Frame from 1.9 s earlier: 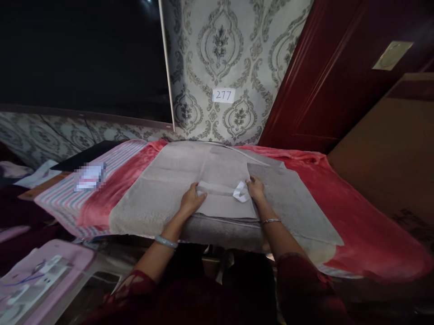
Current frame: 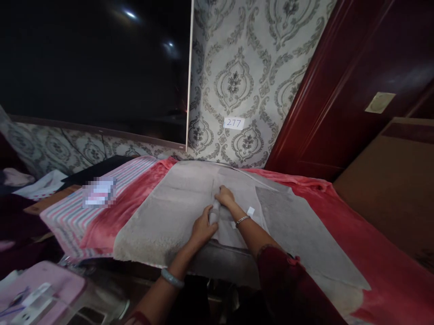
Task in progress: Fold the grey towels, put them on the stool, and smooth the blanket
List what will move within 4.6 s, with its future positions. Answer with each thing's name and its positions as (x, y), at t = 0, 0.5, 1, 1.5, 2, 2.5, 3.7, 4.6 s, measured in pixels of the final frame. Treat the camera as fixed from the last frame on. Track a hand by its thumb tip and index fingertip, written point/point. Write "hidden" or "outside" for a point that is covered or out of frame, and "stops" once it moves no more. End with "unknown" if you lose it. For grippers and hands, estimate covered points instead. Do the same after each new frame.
grey towel: (256, 212) (229, 209) (219, 210) (221, 212) (221, 210) (223, 210) (225, 212) (226, 213)
left hand: (215, 223)/(213, 207) (196, 199)/(195, 182) unknown
right hand: (218, 196)/(219, 189) (201, 171)/(204, 166) (214, 190)/(213, 186) (221, 192)/(220, 191) (219, 189)/(217, 182) (224, 193)/(222, 186) (219, 204)/(215, 196) (221, 203)/(215, 196)

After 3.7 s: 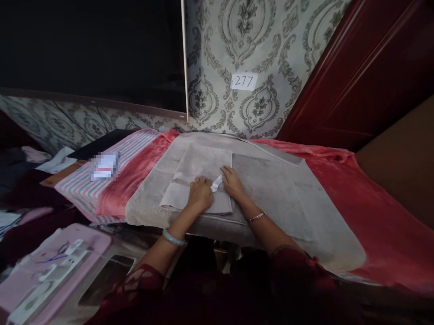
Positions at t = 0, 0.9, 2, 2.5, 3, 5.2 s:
left hand: (208, 192)/(211, 184) (210, 193)/(220, 191) (201, 193)/(206, 194) (219, 202)/(218, 187) (197, 175)/(197, 165) unknown
right hand: (223, 177)/(219, 169) (225, 175)/(219, 168) (224, 175)/(219, 168) (215, 175)/(213, 165) (215, 176)/(214, 166) (294, 211)/(296, 211)

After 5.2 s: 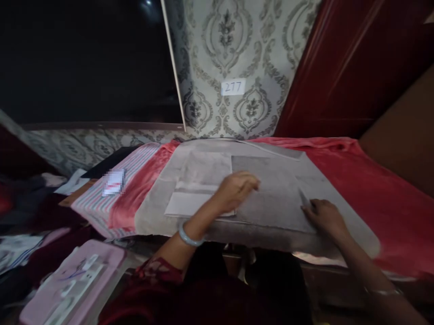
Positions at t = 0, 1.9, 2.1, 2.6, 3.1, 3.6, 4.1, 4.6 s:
grey towel: (234, 188) (218, 184) (219, 185) (219, 186) stops
right hand: (301, 206)/(304, 206) (214, 182)/(210, 178) (241, 178)/(239, 173) (242, 182)/(242, 174) (239, 181)/(240, 175) (235, 178)/(238, 168) (234, 180)/(240, 169) (227, 183)/(230, 167)

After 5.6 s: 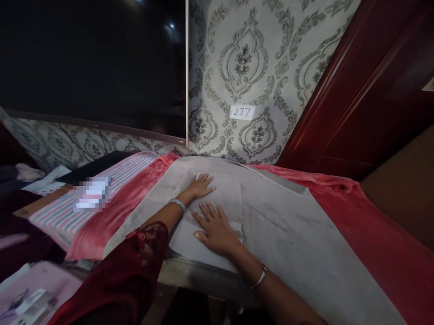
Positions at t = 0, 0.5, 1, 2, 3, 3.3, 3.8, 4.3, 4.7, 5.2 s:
grey towel: (212, 215) (212, 215) (212, 215) (209, 218) (207, 213) (210, 214) (213, 222) (212, 224) (217, 222) (226, 193)
left hand: (214, 188)/(213, 179) (214, 186)/(211, 176) (205, 220)/(207, 202) (174, 227)/(172, 210) (177, 216)/(168, 199) (179, 219)/(168, 201) (177, 228)/(170, 211) (174, 229)/(171, 210) (172, 226)/(175, 213) unknown
right hand: (193, 235)/(192, 214) (194, 235)/(193, 214) (207, 241)/(205, 217) (239, 248)/(241, 224) unknown

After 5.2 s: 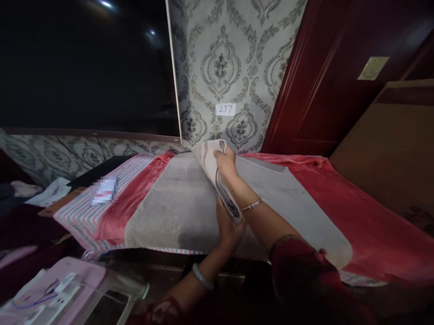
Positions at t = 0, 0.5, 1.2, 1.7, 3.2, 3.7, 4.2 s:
grey towel: (217, 173) (244, 148) (252, 121) (225, 197) (221, 199) (224, 203) (222, 200)

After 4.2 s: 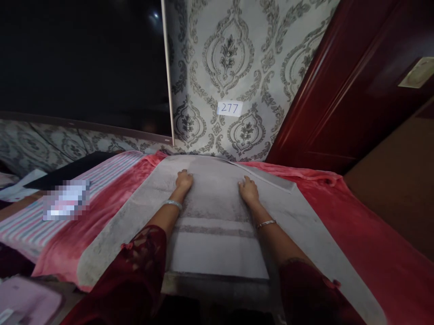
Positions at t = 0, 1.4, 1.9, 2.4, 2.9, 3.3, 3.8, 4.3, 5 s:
left hand: (193, 175)/(189, 171) (200, 227)/(204, 208) (183, 226)/(184, 211) (196, 268)/(198, 243) (198, 247)/(202, 245) (197, 250)/(201, 247) (167, 260)/(181, 239) (166, 262)/(180, 237) (163, 262)/(179, 235)
right hand: (238, 182)/(241, 174) (224, 228)/(224, 211) (249, 242)/(249, 224) (247, 274)/(245, 251) (248, 261)/(240, 252) (247, 257)/(240, 248) (265, 274)/(253, 243) (265, 273)/(256, 242) (266, 272)/(250, 240)

